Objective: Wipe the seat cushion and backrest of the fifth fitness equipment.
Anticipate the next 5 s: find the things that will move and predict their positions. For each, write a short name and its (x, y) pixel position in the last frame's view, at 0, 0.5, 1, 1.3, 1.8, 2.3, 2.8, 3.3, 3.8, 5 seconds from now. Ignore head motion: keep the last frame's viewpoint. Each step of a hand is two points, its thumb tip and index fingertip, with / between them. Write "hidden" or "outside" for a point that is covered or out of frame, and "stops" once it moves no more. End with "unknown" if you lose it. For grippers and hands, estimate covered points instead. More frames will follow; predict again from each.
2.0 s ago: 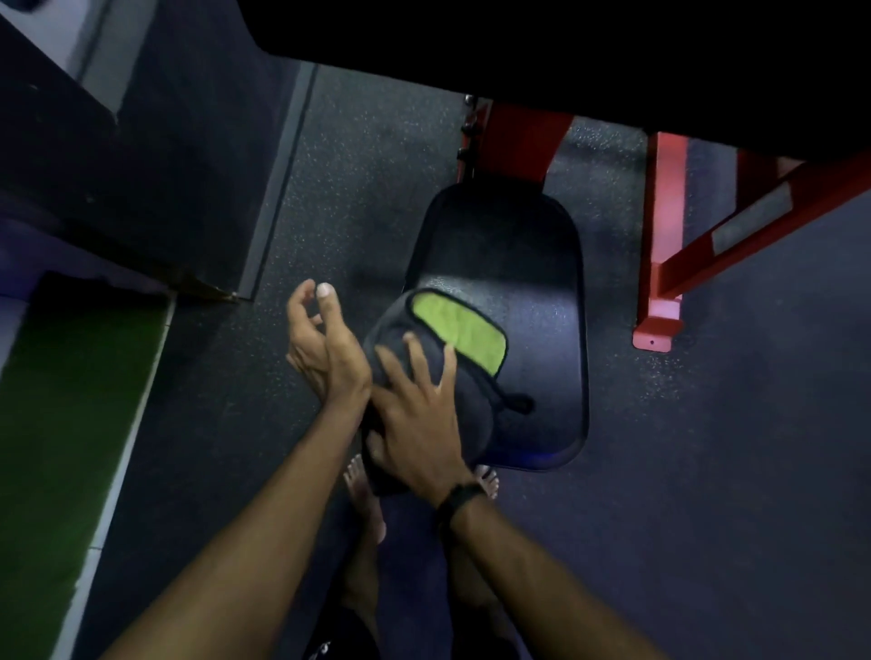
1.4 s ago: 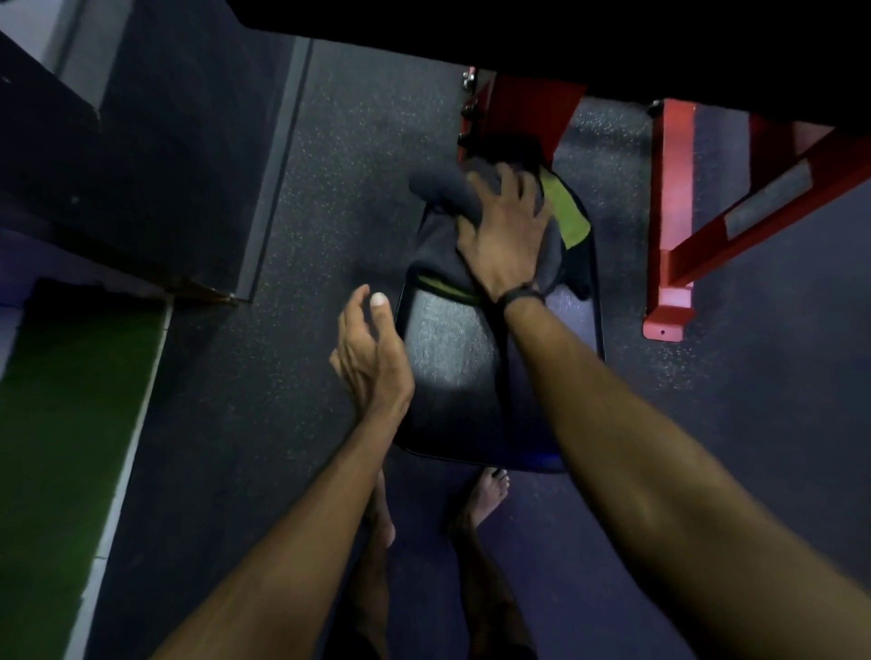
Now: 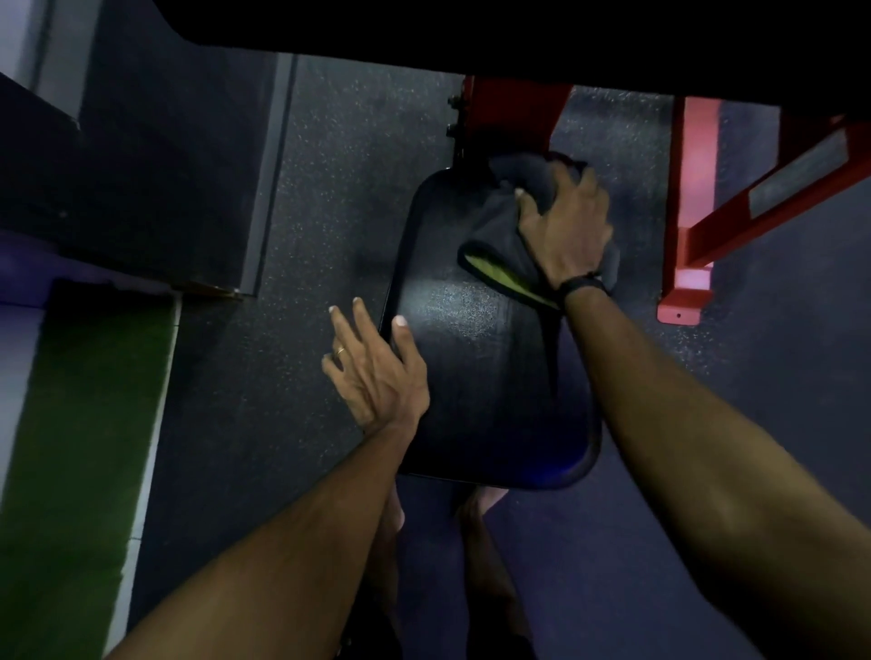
grey and green cleaning cloth: (531, 231) (533, 395) (537, 287) (546, 375) (511, 246) (448, 226) (412, 373) (527, 431) (552, 279) (546, 274)
left hand: (396, 319)/(355, 304) (397, 319)/(366, 309) (397, 320)/(366, 309) (396, 319)/(367, 309) (398, 318)/(366, 305) (388, 307)/(350, 293) (258, 338)/(235, 314) (393, 328)/(365, 291) (442, 355)/(419, 311) (419, 350)/(379, 321)
right hand: (523, 198)/(549, 170) (514, 373)/(542, 325) (531, 265)/(577, 221) (530, 340)/(577, 301) (466, 239)/(493, 191) (380, 220)/(400, 190) (338, 432)/(346, 405) (510, 495)/(483, 443) (551, 230)/(593, 216) (535, 252)/(571, 218)

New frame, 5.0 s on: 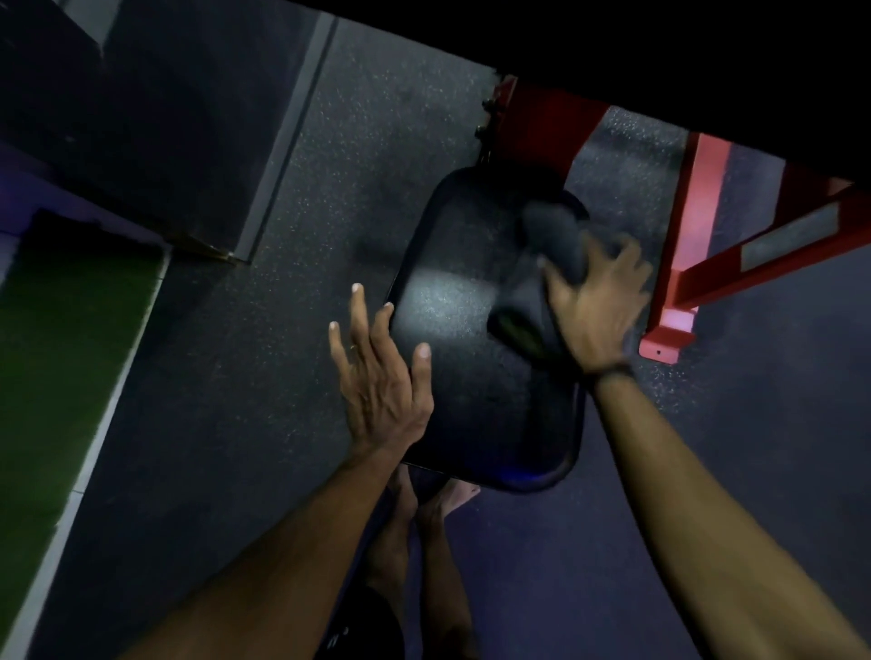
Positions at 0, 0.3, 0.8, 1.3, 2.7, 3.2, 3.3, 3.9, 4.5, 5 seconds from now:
grey and green cleaning cloth: (551, 286) (490, 288) (480, 236) (462, 329) (417, 406) (509, 409) (522, 355) (528, 327) (484, 433) outside
left hand: (421, 337)/(384, 302) (419, 337)/(384, 306) (415, 335)/(381, 305) (413, 357)/(386, 319) (296, 352)/(289, 324) (380, 326)/(367, 294) (387, 313)/(373, 282) (419, 307)/(398, 277) (430, 389)/(410, 341) unknown
right hand: (545, 262)/(584, 236) (437, 298)/(454, 253) (414, 231)/(437, 195) (408, 368)/(412, 326) (343, 425)/(325, 387) (490, 412)/(522, 350) (506, 324)/(554, 281) (515, 323)/(551, 289) (465, 429)/(502, 372) outside/(747, 477)

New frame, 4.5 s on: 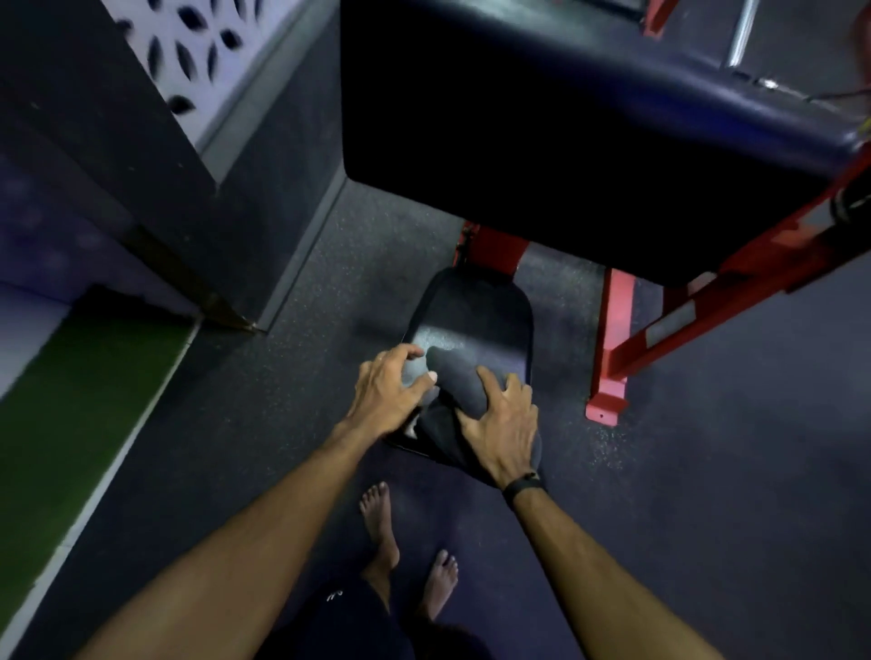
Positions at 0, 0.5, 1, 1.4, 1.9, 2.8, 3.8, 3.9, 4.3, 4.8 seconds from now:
grey and green cleaning cloth: (465, 408) (539, 426) (605, 450) (613, 420) (582, 470) outside hidden hidden hidden hidden
left hand: (437, 375)/(423, 355) (556, 414)/(532, 352) (596, 391)/(680, 331) (594, 342)/(786, 245) (471, 360)/(476, 293) unknown
right hand: (455, 404)/(475, 374) (517, 414)/(541, 344) (577, 501)/(726, 306) (701, 429)/(807, 351) (741, 451)/outside unknown

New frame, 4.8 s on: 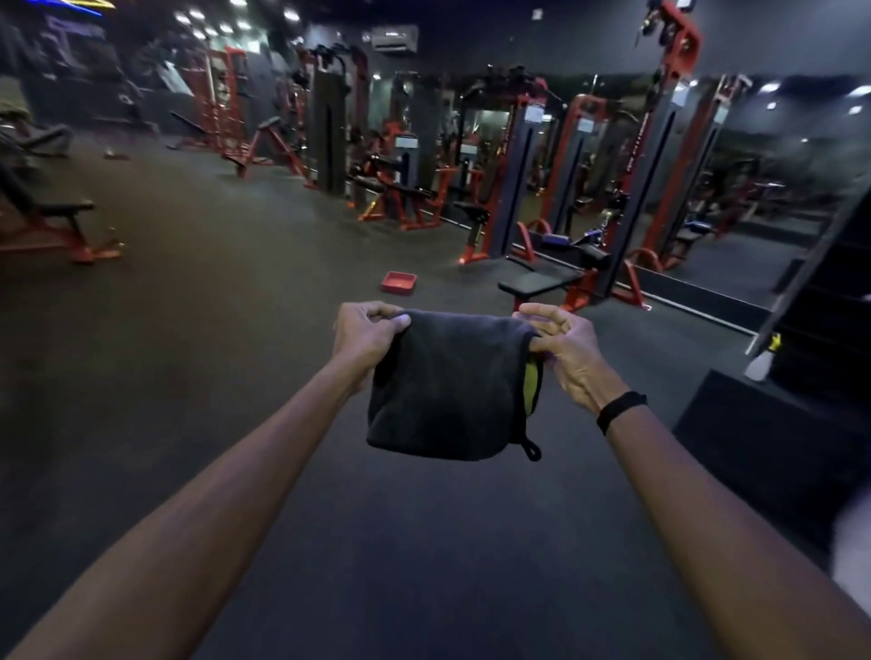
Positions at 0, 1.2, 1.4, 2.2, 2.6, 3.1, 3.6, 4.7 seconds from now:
grey and green cleaning cloth: (453, 385) (498, 275) (484, 247) (464, 204) (431, 212) (422, 210) (422, 195) (416, 202)
left hand: (408, 318)/(410, 317) (479, 244)/(481, 244) (478, 226)/(477, 220) (448, 193)/(444, 192) (418, 197)/(414, 197) (411, 203)/(409, 204) (411, 193)/(411, 192) (406, 198)/(405, 197)
right hand: (521, 347)/(520, 313) (533, 249)/(536, 246) (504, 238)/(514, 230) (480, 190)/(478, 190) (446, 197)/(444, 197) (436, 203)/(434, 202) (436, 193)/(433, 193) (429, 200)/(426, 199)

